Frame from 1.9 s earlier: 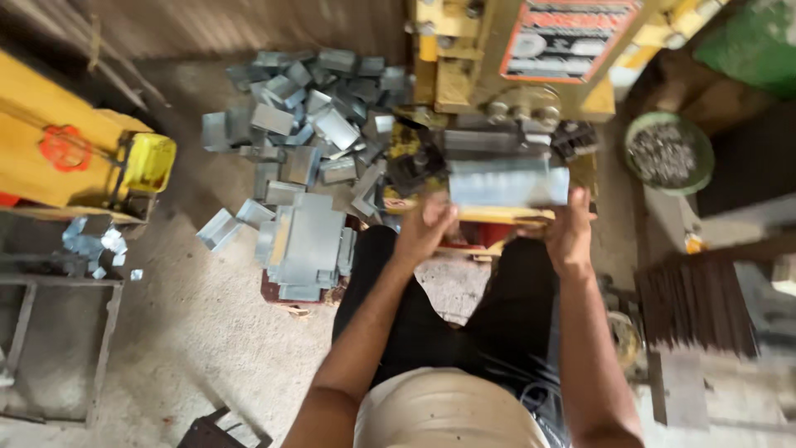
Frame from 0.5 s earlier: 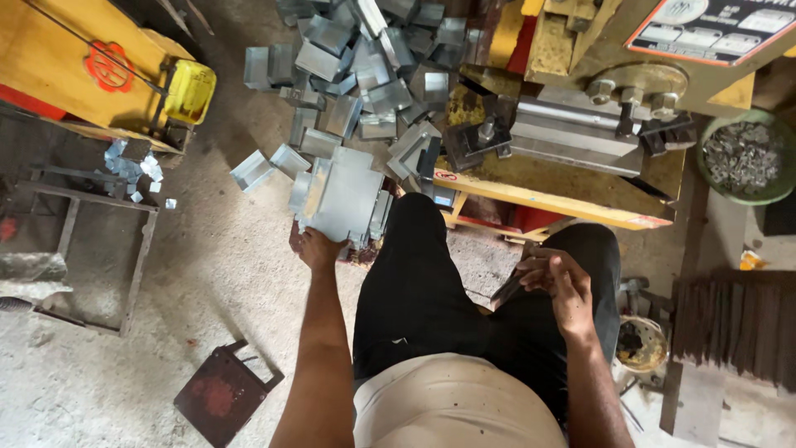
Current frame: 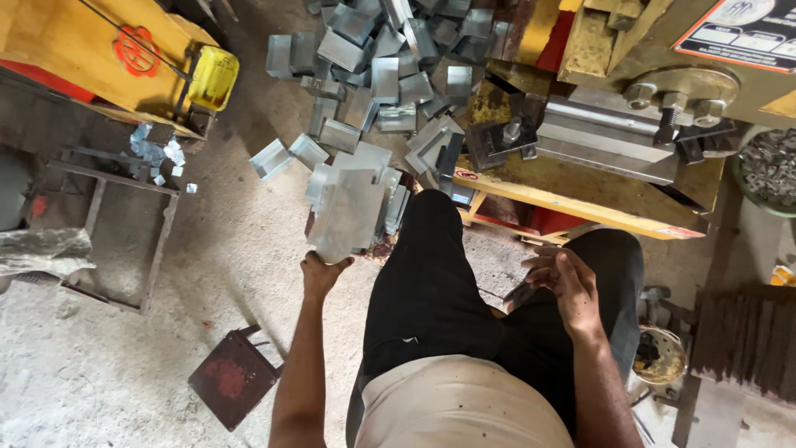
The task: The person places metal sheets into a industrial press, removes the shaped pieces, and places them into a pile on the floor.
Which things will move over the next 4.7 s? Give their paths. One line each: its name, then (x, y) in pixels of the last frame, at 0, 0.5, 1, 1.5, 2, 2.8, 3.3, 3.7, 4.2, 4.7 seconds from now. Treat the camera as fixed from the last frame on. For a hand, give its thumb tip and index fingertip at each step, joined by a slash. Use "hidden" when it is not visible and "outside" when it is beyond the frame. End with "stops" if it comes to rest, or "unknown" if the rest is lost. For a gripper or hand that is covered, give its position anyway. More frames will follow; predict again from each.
notched metal sheet: (347, 214) (339, 191) (541, 181) (606, 205) (615, 197) (628, 183) (641, 193) (680, 217) (647, 217) (613, 186)
left hand: (353, 258)/(316, 253) (322, 214)/(323, 216) (503, 259)/(518, 249) (521, 215)/(523, 210) (520, 202)/(529, 213) (512, 200)/(547, 203) (596, 283)/(606, 232) (595, 264)/(600, 214) (575, 234)/(571, 230) (530, 200)/(528, 194)
right hand: (564, 254)/(539, 251) (557, 259)/(536, 254) (610, 291)/(566, 250) (645, 261)/(638, 246) (698, 239)/(652, 225) (690, 215)/(676, 204) (704, 210)/(677, 203) (619, 338)/(606, 302) (684, 285)/(679, 270) (682, 251)/(633, 238)

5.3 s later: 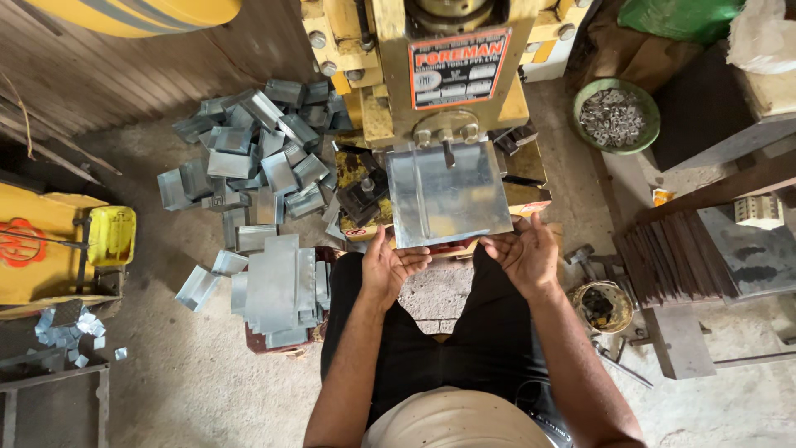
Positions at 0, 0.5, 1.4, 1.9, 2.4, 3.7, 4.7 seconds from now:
notched metal sheet: (448, 193) (438, 182) (449, 186) (450, 163) (465, 217) (465, 192) (254, 148)
left hand: (377, 225)/(407, 231) (379, 228)/(424, 229) (408, 242)/(430, 241) (459, 178)/(471, 198) (388, 227)/(418, 222) (416, 231)/(410, 212) (291, 317)/(277, 286)
right hand: (539, 213)/(497, 220) (503, 178)/(497, 179) (464, 223)/(454, 227) (523, 215)/(489, 219) (511, 214)/(516, 193) (517, 191)/(513, 178) (461, 269)/(438, 264)

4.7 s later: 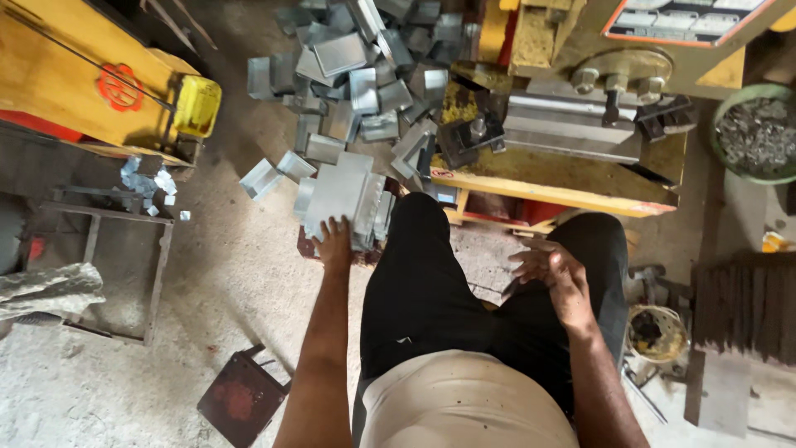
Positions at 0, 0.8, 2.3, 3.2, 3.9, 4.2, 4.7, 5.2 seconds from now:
notched metal sheet: (338, 197) (354, 189) (580, 188) (592, 175) (577, 173) (580, 177) (582, 166) (613, 175)
left hand: (348, 245)/(343, 211) (317, 191)/(313, 188) (502, 204)/(509, 196) (490, 193)/(524, 191) (508, 202)/(508, 184) (504, 204)/(511, 192) (479, 185)/(508, 184) (519, 204)/(542, 201)
right hand: (558, 257)/(527, 243) (562, 258)/(538, 254) (633, 216)/(640, 191) (647, 197)/(654, 188) (629, 229)/(639, 205) (643, 227)/(639, 205) (696, 210)/(643, 201) (658, 205)/(644, 201)

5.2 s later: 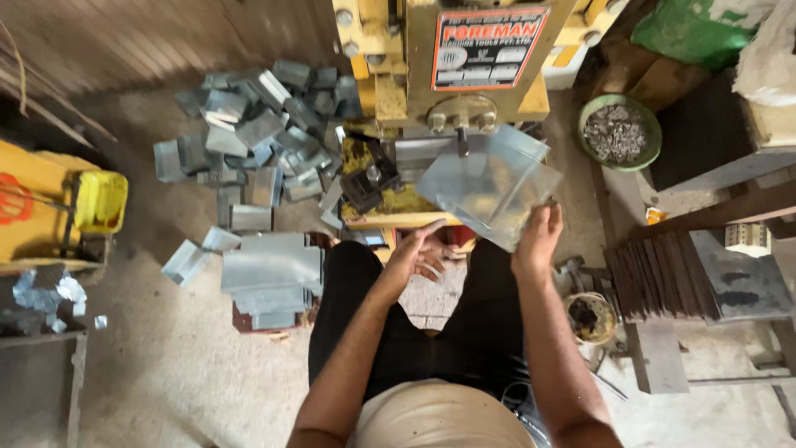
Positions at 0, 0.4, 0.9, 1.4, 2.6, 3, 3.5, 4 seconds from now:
notched metal sheet: (489, 187) (452, 179) (454, 178) (456, 173) (454, 170) (456, 168) (465, 172) (408, 257)
left hand: (416, 228)/(440, 221) (415, 224)/(408, 205) (426, 240)/(431, 233) (459, 199)/(457, 217) (413, 204)/(409, 197) (419, 200)/(399, 184) (423, 212)/(412, 194) (369, 267)/(368, 260)
right hand: (532, 203)/(522, 203) (475, 221)/(463, 226) (479, 219)/(467, 218) (519, 220)/(484, 221) (480, 196)/(500, 172) (483, 192)/(508, 169) (506, 193)/(519, 172) (464, 273)/(461, 249)

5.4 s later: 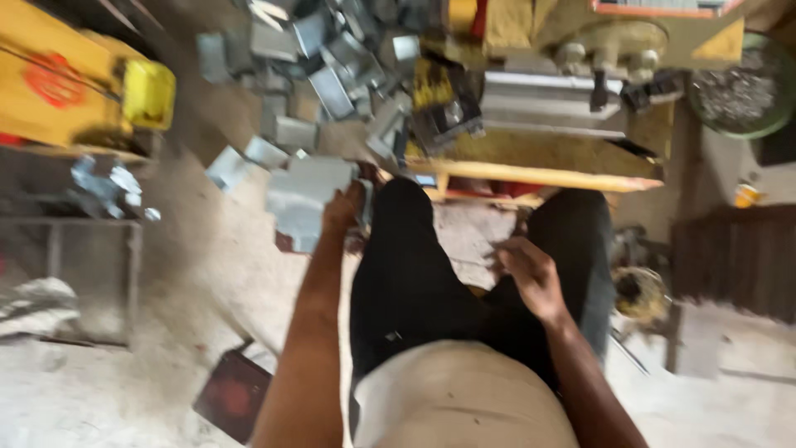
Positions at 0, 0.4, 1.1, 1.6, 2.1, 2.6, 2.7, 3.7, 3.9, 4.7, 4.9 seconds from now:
notched metal sheet: (311, 193) (307, 209) (411, 274) (505, 275) (570, 177) (566, 168) (565, 169) (598, 179) (565, 180) (559, 165) (564, 160)
left hand: (352, 222)/(357, 178) (348, 216)/(325, 167) (315, 238)/(379, 168) (438, 161)/(526, 161) (470, 192)/(481, 200) (480, 192)/(489, 181) (480, 189)/(487, 178) (483, 210)/(514, 188) (522, 208)/(526, 190) (486, 176)/(486, 162) (482, 175)/(488, 163)
right hand: (503, 257)/(494, 250) (484, 263)/(475, 257) (509, 296)/(482, 280) (561, 298)/(533, 283) (597, 218)/(584, 207) (633, 190)/(595, 187) (637, 189)/(594, 185) (590, 233)/(577, 215) (594, 296)/(581, 296) (610, 200)/(608, 176) (631, 192)/(612, 176)

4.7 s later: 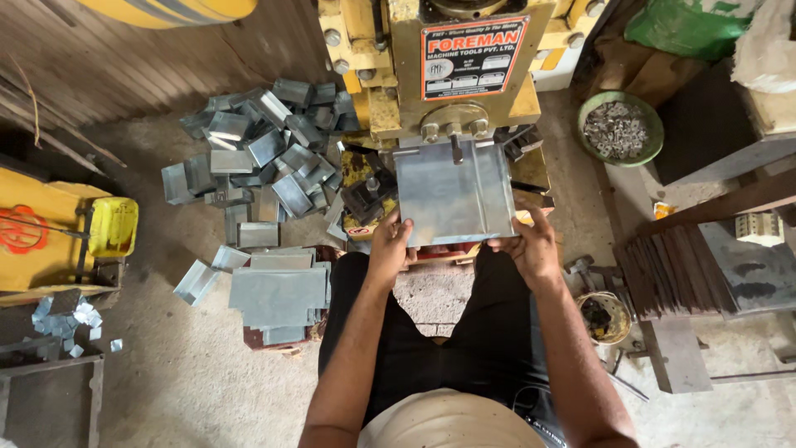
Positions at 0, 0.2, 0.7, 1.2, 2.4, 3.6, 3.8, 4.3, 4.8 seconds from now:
notched metal sheet: (454, 193) (455, 188) (466, 170) (467, 178) (452, 177) (447, 175) (454, 171) (454, 170) (460, 176)
left hand: (412, 216)/(413, 206) (407, 215)/(414, 206) (371, 210)/(402, 202) (427, 230)/(434, 213) (429, 245)/(438, 241) (412, 224)/(405, 198) (419, 208)/(414, 197) (418, 200)/(399, 184) (418, 224)/(410, 206)
right hand: (518, 216)/(514, 198) (531, 206)/(516, 197) (552, 182)/(512, 182) (511, 207)/(513, 193) (468, 217)/(459, 219) (504, 200)/(500, 176) (484, 200)/(502, 164) (486, 192)/(506, 169) (510, 193)/(516, 167)

